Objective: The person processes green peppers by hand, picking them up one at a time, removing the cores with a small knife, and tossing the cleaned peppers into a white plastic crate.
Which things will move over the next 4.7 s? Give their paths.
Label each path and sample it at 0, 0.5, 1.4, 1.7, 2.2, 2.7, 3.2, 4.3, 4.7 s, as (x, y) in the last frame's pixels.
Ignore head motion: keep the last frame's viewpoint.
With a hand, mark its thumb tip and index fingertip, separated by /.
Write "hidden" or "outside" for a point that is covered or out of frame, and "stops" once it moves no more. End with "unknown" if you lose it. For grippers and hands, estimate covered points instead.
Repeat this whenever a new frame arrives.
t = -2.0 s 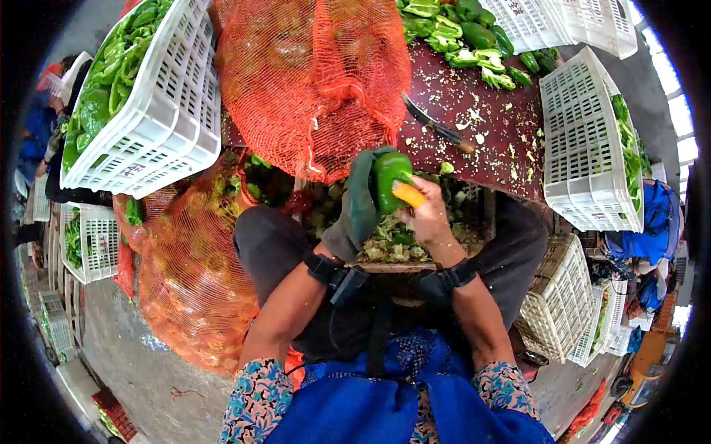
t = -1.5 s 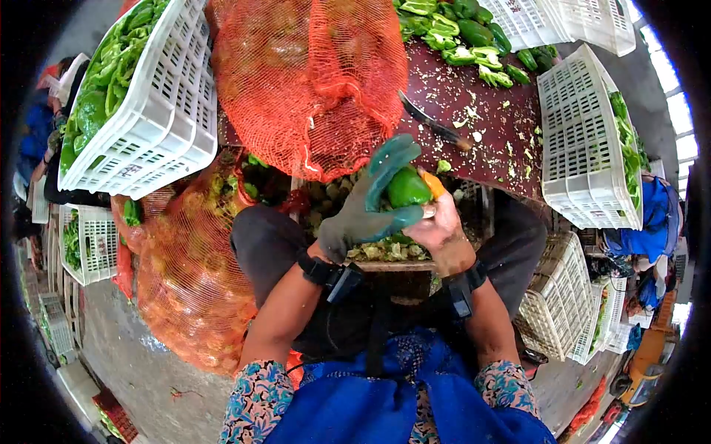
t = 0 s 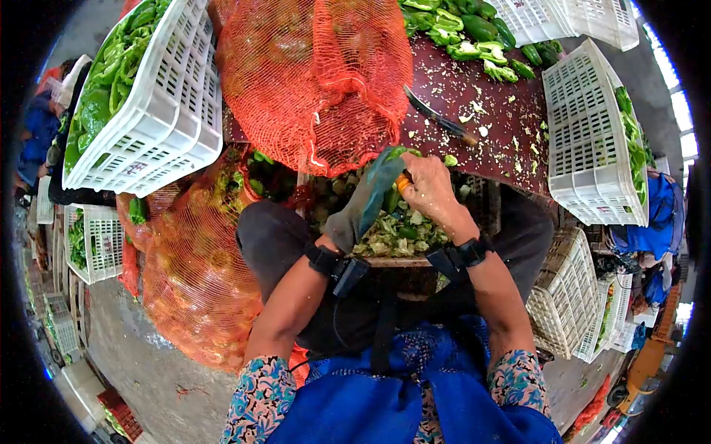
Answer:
green pepper half: (396, 172) (390, 168) (447, 181) (612, 185) hidden hidden hidden hidden hidden
green pepper half: (463, 51) (463, 51) (463, 51) (463, 51) (463, 51) (463, 51) (458, 51) (399, 186) (396, 186)
left hand: (395, 166)/(405, 153) (368, 147)/(402, 146) (443, 211)/(452, 188) (431, 207)/(440, 198) (431, 216)/(439, 205) (421, 212)/(424, 193) (415, 215)/(421, 196) (388, 162)/(414, 168) (389, 176)/(398, 157)
right hand: (400, 179)/(405, 171) (442, 170)/(447, 163) (427, 195)/(432, 177) (609, 187)/(616, 184) (580, 153)/(589, 143) (478, 101)/(479, 94) (467, 61)/(462, 49) (407, 200)/(403, 183) (402, 218)/(405, 184)

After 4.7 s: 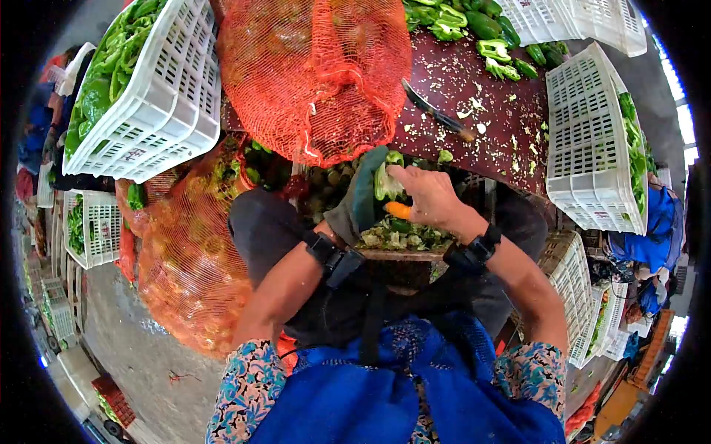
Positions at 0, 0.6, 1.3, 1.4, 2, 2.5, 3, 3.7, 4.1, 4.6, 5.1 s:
green pepper half: (389, 179) (378, 177) (376, 181) (382, 179) (383, 170) (386, 166) (380, 166) (378, 164) (381, 169) (421, 202) (393, 170)
left hand: (382, 168)/(392, 149) (386, 200)/(382, 163) (365, 165)/(381, 166) (368, 163)/(387, 161) (369, 153)/(385, 138) (383, 160)/(391, 142) (363, 147)/(389, 142) (381, 158)/(383, 151) (371, 152)/(379, 139) (415, 198)/(426, 168) (394, 163)/(389, 138)
right hand: (393, 211)/(397, 177) (386, 191)/(380, 171) (382, 177)/(383, 167) (397, 169)/(391, 159) (389, 181)/(387, 166) (387, 176)/(384, 170) (413, 188)/(422, 184) (384, 173)/(391, 164) (395, 170)/(395, 162) (437, 166)/(407, 160) (414, 162)/(406, 154)

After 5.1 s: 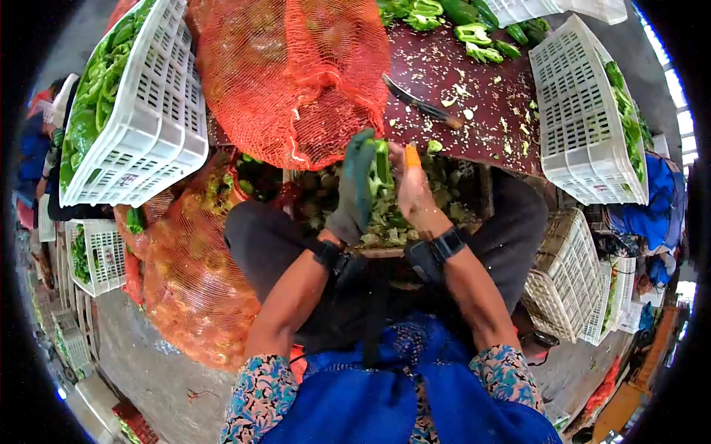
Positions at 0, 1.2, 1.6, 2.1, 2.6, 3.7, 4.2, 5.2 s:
green pepper half: (380, 166) (382, 176) (379, 174) (382, 181) hidden hidden (393, 166) (497, 153)
left hand: (380, 159)/(372, 134) (372, 162)/(385, 153) (364, 152)/(386, 150) (371, 176)/(382, 166) (363, 172)/(371, 159) (366, 164)/(355, 138) (363, 145)/(381, 134) (465, 188)/(479, 148)
right hand: (403, 156)/(393, 149) (399, 162)/(392, 160) (420, 148)/(425, 147) (389, 169)/(401, 175) (404, 154)/(408, 158) (417, 149)/(396, 147) (392, 208)/(391, 178) (514, 162)/(514, 161)

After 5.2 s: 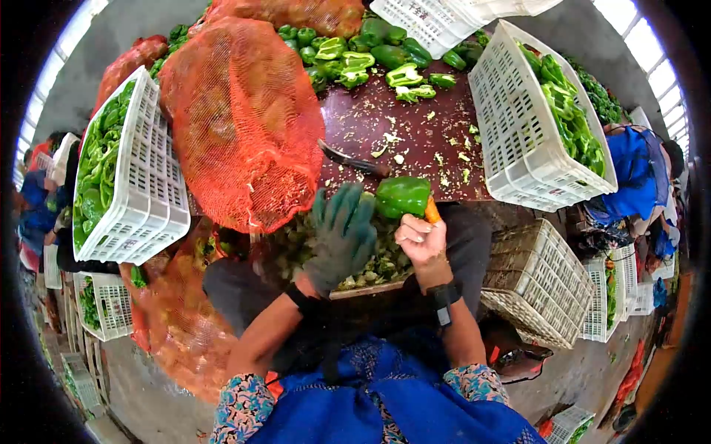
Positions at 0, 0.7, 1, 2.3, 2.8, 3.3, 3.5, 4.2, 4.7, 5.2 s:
green pepper half: (402, 196) (541, 62) hidden hidden hidden hidden hidden hidden hidden hidden
green pepper half: (352, 78) (352, 78) (352, 78) (298, 232) (296, 233) (296, 220) (292, 220) (304, 235) (308, 228) (325, 229)
left hand: (369, 234)/(369, 200) (341, 242)/(340, 225) (339, 243)/(341, 226) (309, 241)/(289, 210) (301, 233)/(285, 211) (266, 203)/(285, 192) (267, 207)/(282, 191) (306, 235)/(297, 205) (300, 218)/(292, 200) (276, 210)/(284, 198)
right hand: (424, 199)/(418, 199) (541, 81)/(546, 65) (384, 105)/(389, 94) (293, 236)/(284, 220) (291, 224)/(288, 213) (314, 173)/(313, 164) (298, 219)/(288, 210) (308, 240)/(309, 238) (309, 240)/(303, 230) (332, 205)/(318, 205)

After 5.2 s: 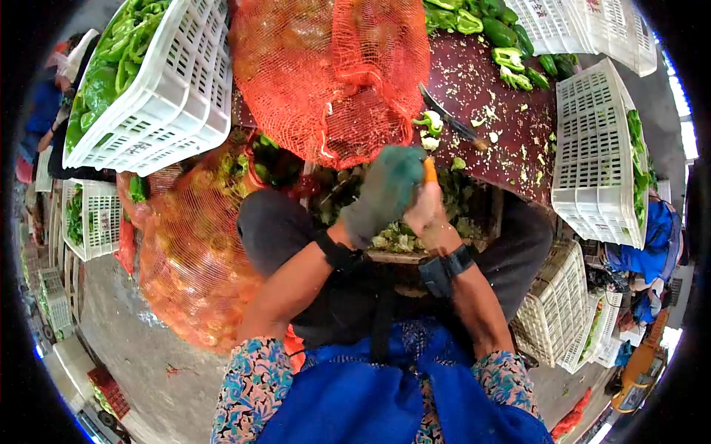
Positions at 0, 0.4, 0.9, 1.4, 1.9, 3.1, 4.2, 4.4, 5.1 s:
green pepper half: (409, 183) (386, 163) (387, 162) (395, 176) (382, 165) (381, 165) (382, 177) (385, 182) (398, 180)
left hand: (387, 148)/(394, 136) (375, 142)/(394, 131) (382, 144)/(395, 134) (393, 151)/(400, 141) (366, 132)/(391, 131) (373, 144)/(384, 128) (385, 149)/(387, 142) (393, 157)/(394, 148) (386, 151)/(405, 147)
right hand: (430, 160)/(408, 155) (399, 178)/(401, 161) (390, 177)/(380, 169) (402, 176)/(398, 171) (437, 172)/(433, 167) (394, 179)/(396, 162) (387, 179)/(392, 174) (391, 185)/(399, 177) (450, 168)/(440, 157)

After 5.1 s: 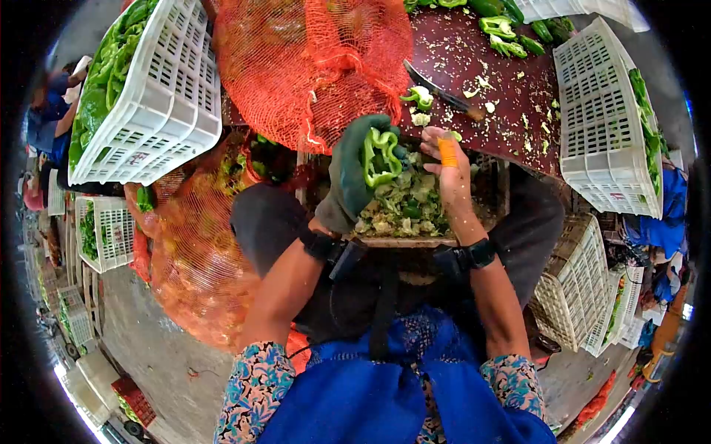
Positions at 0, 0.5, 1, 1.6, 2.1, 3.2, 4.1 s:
green pepper half: (381, 157) (374, 154) (464, 147) (660, 167) hidden hidden hidden
small green pepper piece: (419, 98) (419, 98) (419, 98) (419, 98) (419, 98) (417, 193) (648, 144)
left hand: (362, 127)/(385, 121) (382, 146)/(380, 129) (445, 219)/(461, 197) (436, 194)/(444, 179) (441, 184)/(446, 173) (425, 174)/(436, 181) (413, 193)/(418, 170)
right hand: (440, 140)/(429, 130) (395, 152)/(393, 138) (459, 147)/(443, 146) (656, 171)/(657, 174) (490, 104)/(490, 93) (434, 186)/(437, 177) (642, 145)/(652, 137)

